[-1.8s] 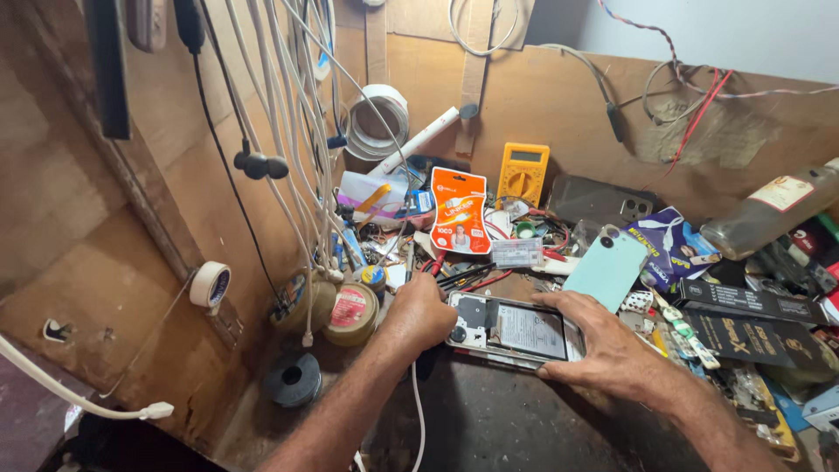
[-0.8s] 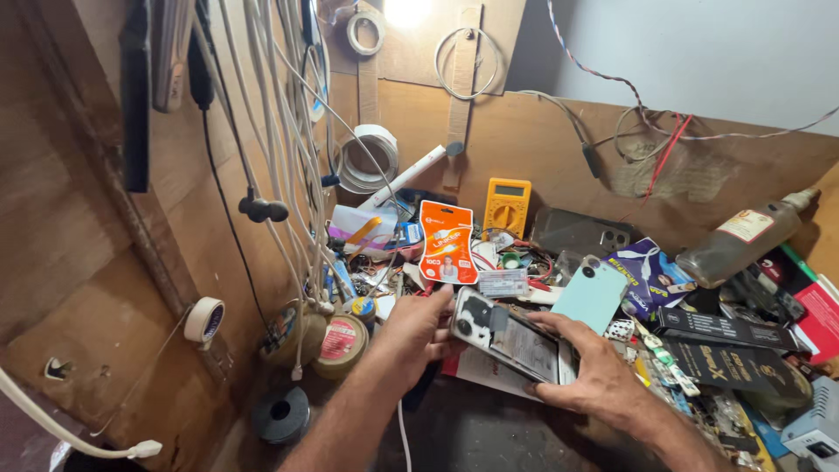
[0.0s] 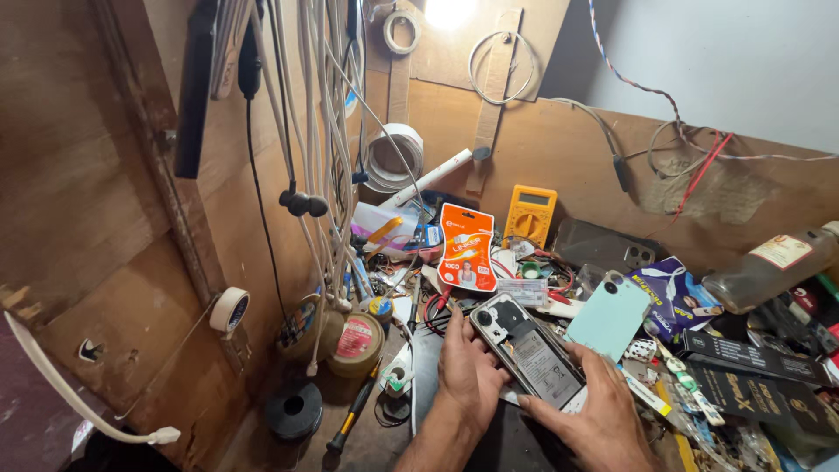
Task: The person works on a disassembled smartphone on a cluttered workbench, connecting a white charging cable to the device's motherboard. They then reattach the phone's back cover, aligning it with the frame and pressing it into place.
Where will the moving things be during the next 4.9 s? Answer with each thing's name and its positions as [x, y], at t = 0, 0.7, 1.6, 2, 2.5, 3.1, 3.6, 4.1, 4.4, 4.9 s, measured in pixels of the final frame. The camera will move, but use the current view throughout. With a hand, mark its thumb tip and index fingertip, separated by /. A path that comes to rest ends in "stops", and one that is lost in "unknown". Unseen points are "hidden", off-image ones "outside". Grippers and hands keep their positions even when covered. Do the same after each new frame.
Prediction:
left hand: [452, 310]/[494, 307] [470, 316]/[497, 316] [496, 321]/[503, 318] [490, 320]/[499, 323] [495, 325]/[500, 326] [483, 313]/[484, 310] [482, 317]/[485, 309] [477, 316]/[480, 307] [479, 318]/[482, 308] [484, 317]/[487, 307]
right hand: [525, 402]/[570, 343] [529, 406]/[567, 345] [537, 421]/[579, 351] [537, 420]/[567, 357] [542, 423]/[576, 350] [589, 380]/[574, 375] [589, 382]/[578, 366] [566, 401]/[564, 361] [565, 398]/[566, 363] [582, 379]/[564, 363]

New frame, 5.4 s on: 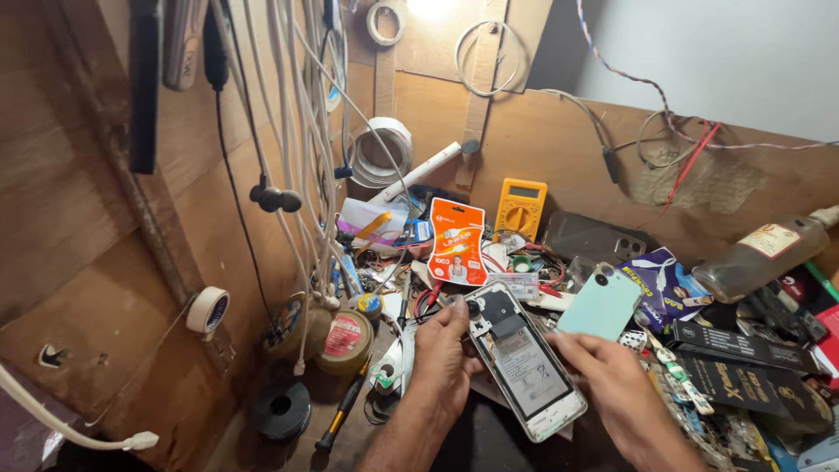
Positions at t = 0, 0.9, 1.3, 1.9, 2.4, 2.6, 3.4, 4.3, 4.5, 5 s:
smartphone with its back cover off: [523, 361] [522, 379] [521, 381] [521, 383] [514, 362] [505, 358] [503, 344] [527, 333] [519, 324] [508, 320]
left hand: [460, 301]/[481, 307] [464, 305]/[489, 318] [464, 307]/[487, 318] [468, 307]/[487, 322] [453, 302]/[470, 293] [451, 303]/[466, 296] [450, 300]/[468, 315] [483, 306]/[488, 290] stops
right hand: [563, 339]/[540, 345] [524, 314]/[513, 318] [520, 303]/[511, 310] [520, 306]/[514, 311] [512, 399]/[541, 342] [505, 420]/[515, 371] [533, 377]/[534, 354] [546, 349]/[550, 327] [528, 334]/[532, 316] [512, 324]/[517, 310]

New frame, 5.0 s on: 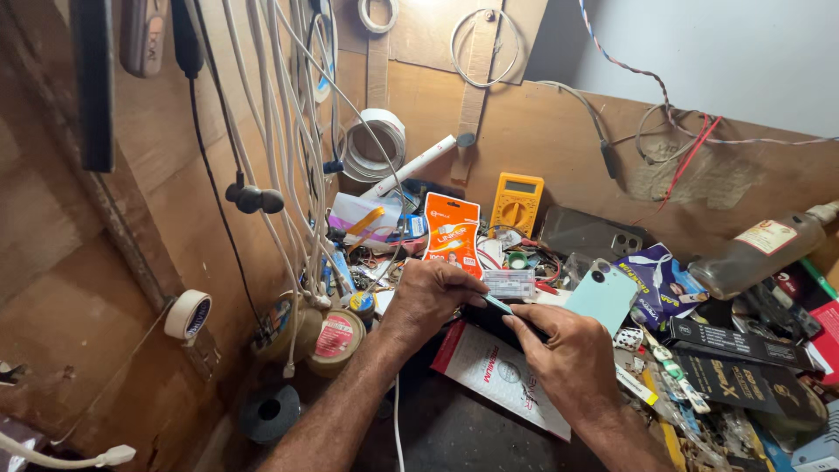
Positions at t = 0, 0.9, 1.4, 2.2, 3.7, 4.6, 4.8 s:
smartphone with its back cover off: [505, 319] [522, 329] [518, 326] [535, 336] [516, 339] [507, 349] [516, 369]
left hand: [479, 302]/[484, 287] [481, 305]/[486, 290] [480, 307]/[482, 293] [485, 306]/[488, 293] [456, 293]/[474, 279] [452, 289]/[466, 286] [469, 289]/[478, 290]
right hand: [509, 323]/[515, 308] [548, 350]/[553, 332] [540, 347]/[544, 325] [590, 376]/[601, 357] [600, 348]/[580, 349] [595, 348]/[580, 348] [583, 342]/[570, 340]

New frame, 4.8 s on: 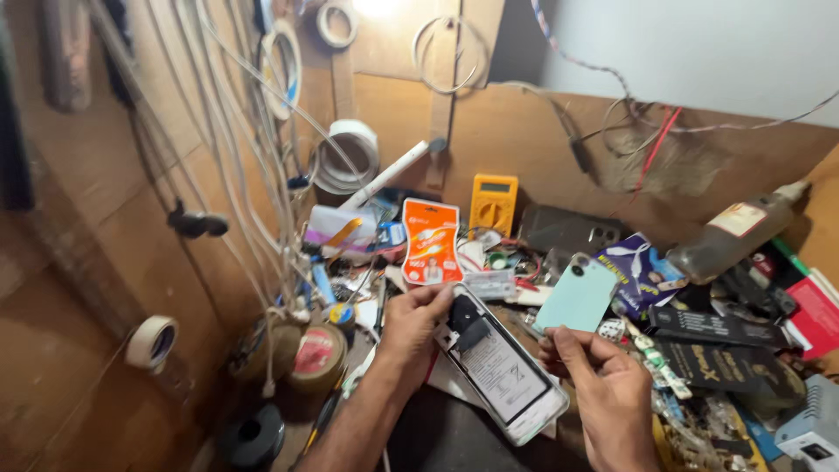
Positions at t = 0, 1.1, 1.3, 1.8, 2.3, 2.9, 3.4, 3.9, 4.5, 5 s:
smartphone with its back cover off: [499, 364] [528, 354] [526, 354] [519, 351] [499, 340] [482, 336] [485, 335] [502, 345] [518, 347] [550, 279]
left hand: [450, 288]/[459, 288] [506, 349]/[504, 330] [512, 349]/[506, 335] [511, 347]/[503, 334] [465, 324]/[467, 314] [447, 317]/[457, 303] [440, 309]/[451, 308] [441, 309]/[452, 307] [504, 353]/[517, 324] [539, 282]/[539, 265]
right hand: [563, 333]/[551, 332] [549, 365]/[550, 347] [548, 366]/[547, 350] [528, 357]/[527, 340] [517, 348]/[517, 332] [493, 341]/[494, 327] [515, 347]/[515, 328] [578, 365]/[576, 349] [569, 370]/[565, 356] [618, 284]/[610, 266]

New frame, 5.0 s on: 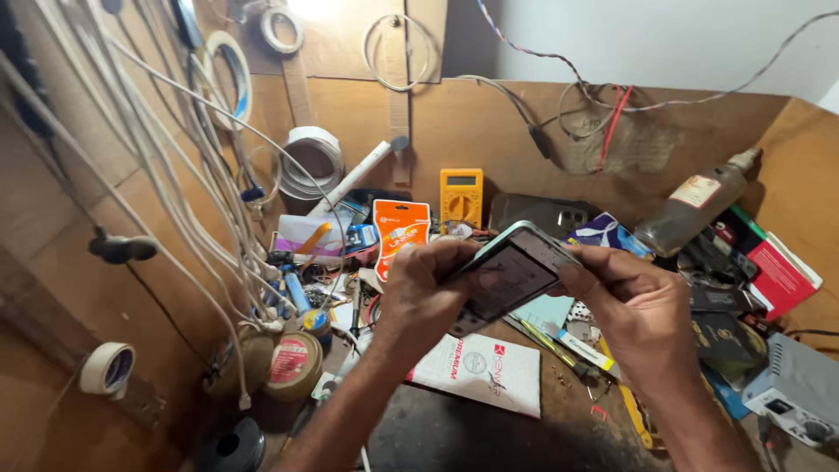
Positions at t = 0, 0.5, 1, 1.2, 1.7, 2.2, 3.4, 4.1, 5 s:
smartphone with its back cover off: [505, 277] [494, 310] [478, 318] [477, 318] [491, 307] [471, 353] [471, 326] [468, 339] [472, 365]
left hand: [494, 281]/[494, 264] [483, 291]/[488, 269] [464, 286]/[471, 277] [463, 285]/[472, 278] [416, 263]/[423, 254] [432, 304]/[485, 311] [447, 286]/[471, 298] [434, 326]/[429, 321] [430, 342]/[421, 298]
right hand: [568, 275]/[561, 257] [534, 296]/[531, 279] [522, 300]/[517, 286] [513, 300]/[511, 281] [527, 300]/[532, 284] [502, 403]/[490, 383] [508, 349]/[500, 326] [475, 405]/[515, 316] [492, 408]/[512, 330]

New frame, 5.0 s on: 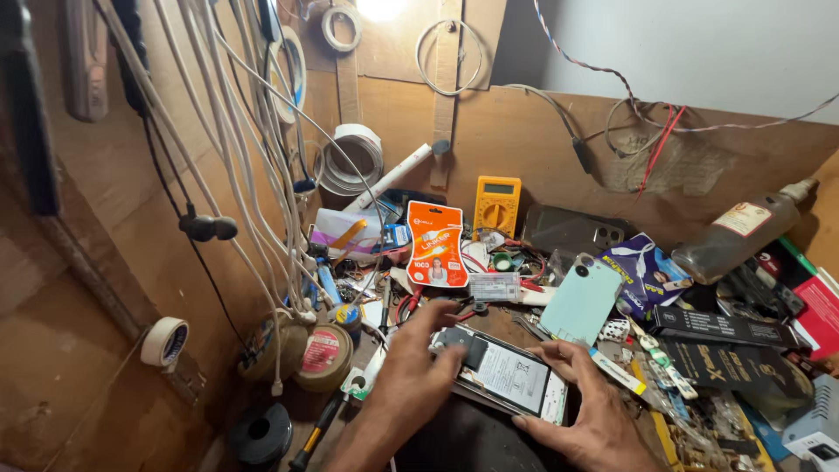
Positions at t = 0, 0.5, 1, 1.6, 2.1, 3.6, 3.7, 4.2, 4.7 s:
left hand: [462, 347]/[455, 303] [493, 415]/[501, 320] [498, 426]/[504, 328] [498, 417]/[495, 322] [506, 404]/[491, 321] [509, 412]/[490, 368] [514, 406]/[494, 362] stops
right hand: [519, 420]/[544, 344] [523, 422]/[539, 338] [608, 371]/[609, 356] [590, 385]/[600, 381] [580, 380]/[591, 377] [549, 363]/[553, 366] [559, 360]/[564, 363] [560, 384]/[565, 380] [557, 394]/[563, 387]

